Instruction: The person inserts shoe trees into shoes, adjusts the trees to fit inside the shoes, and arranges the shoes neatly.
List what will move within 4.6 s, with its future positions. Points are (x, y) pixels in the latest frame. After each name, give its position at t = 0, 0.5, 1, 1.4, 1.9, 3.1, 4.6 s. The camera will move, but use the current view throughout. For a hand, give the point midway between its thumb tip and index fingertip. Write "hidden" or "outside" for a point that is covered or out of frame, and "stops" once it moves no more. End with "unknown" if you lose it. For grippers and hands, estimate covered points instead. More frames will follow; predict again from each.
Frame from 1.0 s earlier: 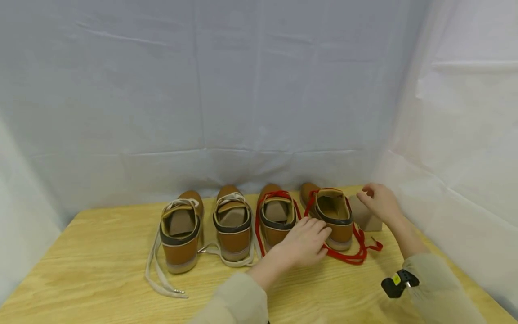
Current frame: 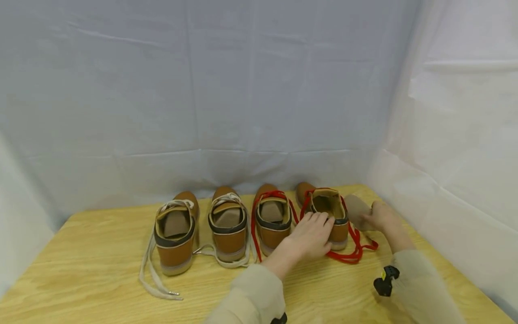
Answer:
brown cardboard shoe tree: (359, 212) (359, 212) (364, 215) (364, 215) (369, 216) (372, 196) (337, 200)
right hand: (357, 214) (359, 211) (365, 209) (365, 206) (371, 203) (371, 185) (338, 188)

